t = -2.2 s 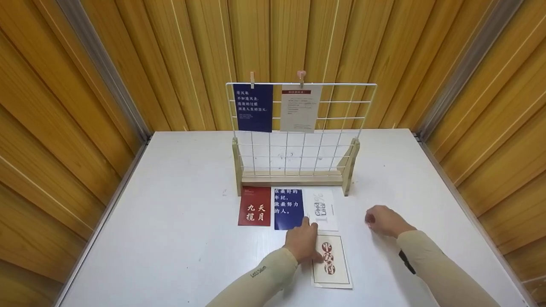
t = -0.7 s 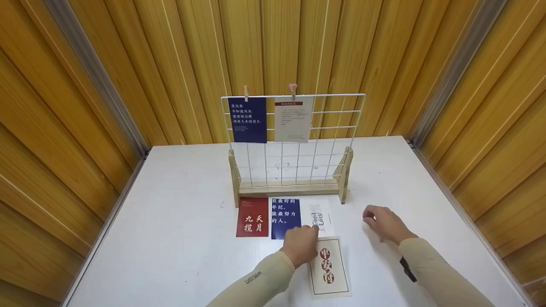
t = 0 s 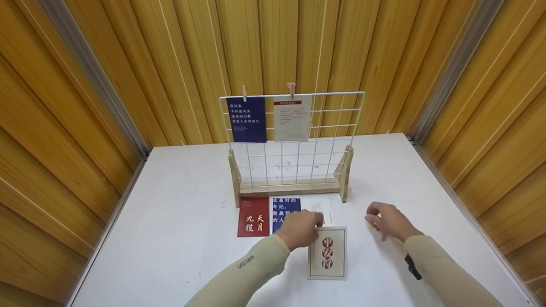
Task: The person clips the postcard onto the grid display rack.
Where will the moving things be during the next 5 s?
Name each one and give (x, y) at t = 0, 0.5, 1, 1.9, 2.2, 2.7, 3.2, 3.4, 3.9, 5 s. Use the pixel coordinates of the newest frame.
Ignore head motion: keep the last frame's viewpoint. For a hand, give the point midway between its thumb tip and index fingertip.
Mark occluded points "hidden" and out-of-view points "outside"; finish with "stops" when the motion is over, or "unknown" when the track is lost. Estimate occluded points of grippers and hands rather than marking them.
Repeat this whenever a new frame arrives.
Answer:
cream postcard with red seal characters: (328, 253) (328, 250) (331, 232) (337, 169) (337, 152) (340, 140) (341, 126) (339, 123) (339, 116) (332, 125)
left hand: (322, 233) (327, 231) (331, 215) (338, 157) (337, 141) (340, 127) (339, 116) (338, 112) (339, 101) (335, 97)
right hand: (371, 220) (372, 217) (372, 219) (373, 223) (375, 223) (377, 204) (372, 180) (367, 179) (367, 181) (372, 174)

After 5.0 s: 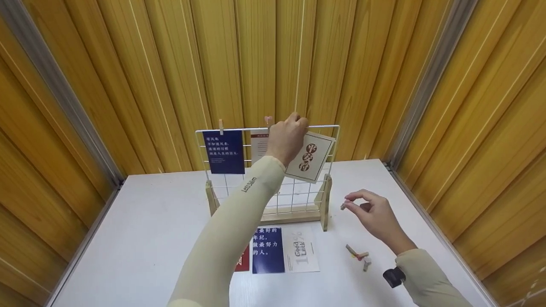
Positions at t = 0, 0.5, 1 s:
wooden clip with pink heart: (344, 206) (310, 205) (311, 192)
right hand: (348, 206) (315, 204) (316, 193)

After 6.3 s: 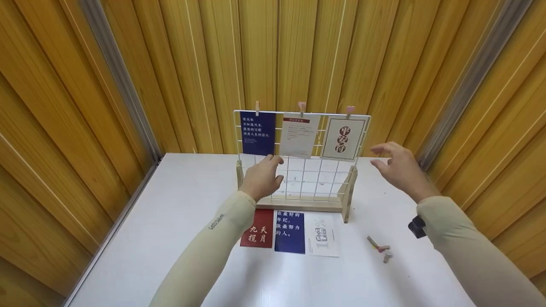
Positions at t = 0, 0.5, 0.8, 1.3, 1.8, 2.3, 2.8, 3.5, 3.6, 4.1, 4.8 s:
red postcard with white calligraphy: (258, 229) (258, 229) (258, 229) (259, 228) (259, 233) (259, 234) (260, 234) (260, 233) (260, 233) (259, 230) (259, 213)
wooden clip with yellow-green heart: (373, 243) (373, 243) (373, 243) (373, 243) (373, 243) (373, 243) (370, 242) (369, 241) (369, 240) (367, 237) (363, 237)

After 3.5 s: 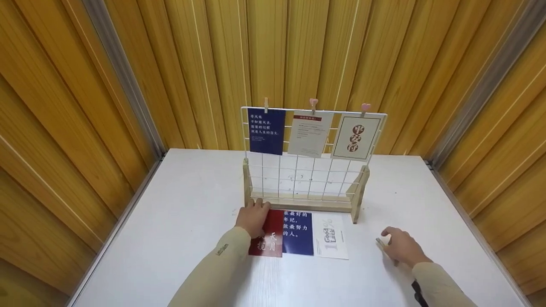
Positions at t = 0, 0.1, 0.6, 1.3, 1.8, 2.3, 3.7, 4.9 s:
red postcard with white calligraphy: (267, 234) (267, 233) (267, 231) (267, 214) (268, 204) (270, 191) (269, 181) (270, 181)
wooden clip with yellow-green heart: (380, 243) (379, 242) (378, 240) (374, 240) (373, 241) (375, 242) (372, 241) (299, 175)
left hand: (270, 222) (269, 221) (268, 214) (267, 200) (269, 199) (270, 185) (269, 171) (270, 169)
right hand: (390, 248) (389, 248) (385, 246) (379, 244) (379, 244) (380, 245) (377, 244) (303, 179)

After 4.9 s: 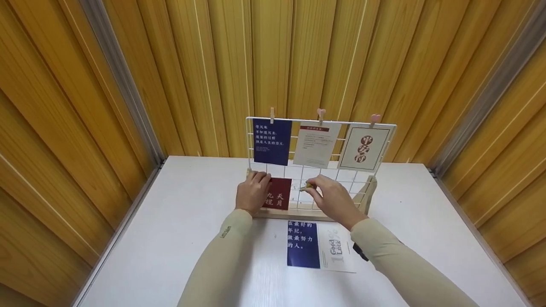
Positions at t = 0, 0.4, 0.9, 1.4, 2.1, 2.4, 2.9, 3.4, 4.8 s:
wooden clip with yellow-green heart: (305, 188) (298, 182) (289, 180) (282, 178) hidden hidden hidden hidden (272, 173)
right hand: (310, 191) (303, 183) (294, 182) (287, 180) (280, 179) (279, 178) (279, 178) (278, 176) (318, 194)

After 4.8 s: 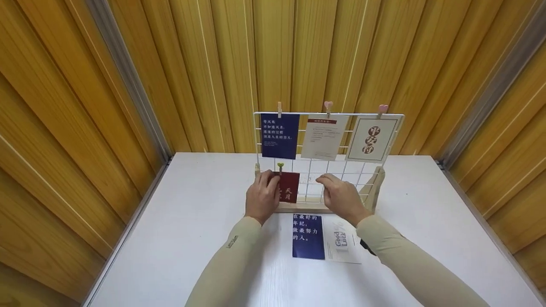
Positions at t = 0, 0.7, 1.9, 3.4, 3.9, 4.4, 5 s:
blue postcard with large white text: (308, 236) (308, 236) (310, 239) (311, 241) (315, 240) (317, 232) (323, 215)
wooden clip with pink heart: hidden (408, 257) (404, 254) (392, 246) (386, 248) (388, 250) (368, 248)
left hand: (283, 184) (311, 213) (312, 232) (312, 226) (314, 220) (319, 214) (324, 201)
right hand: (327, 186) (392, 226) (406, 259) (395, 246) (389, 247) (390, 249) (372, 254)

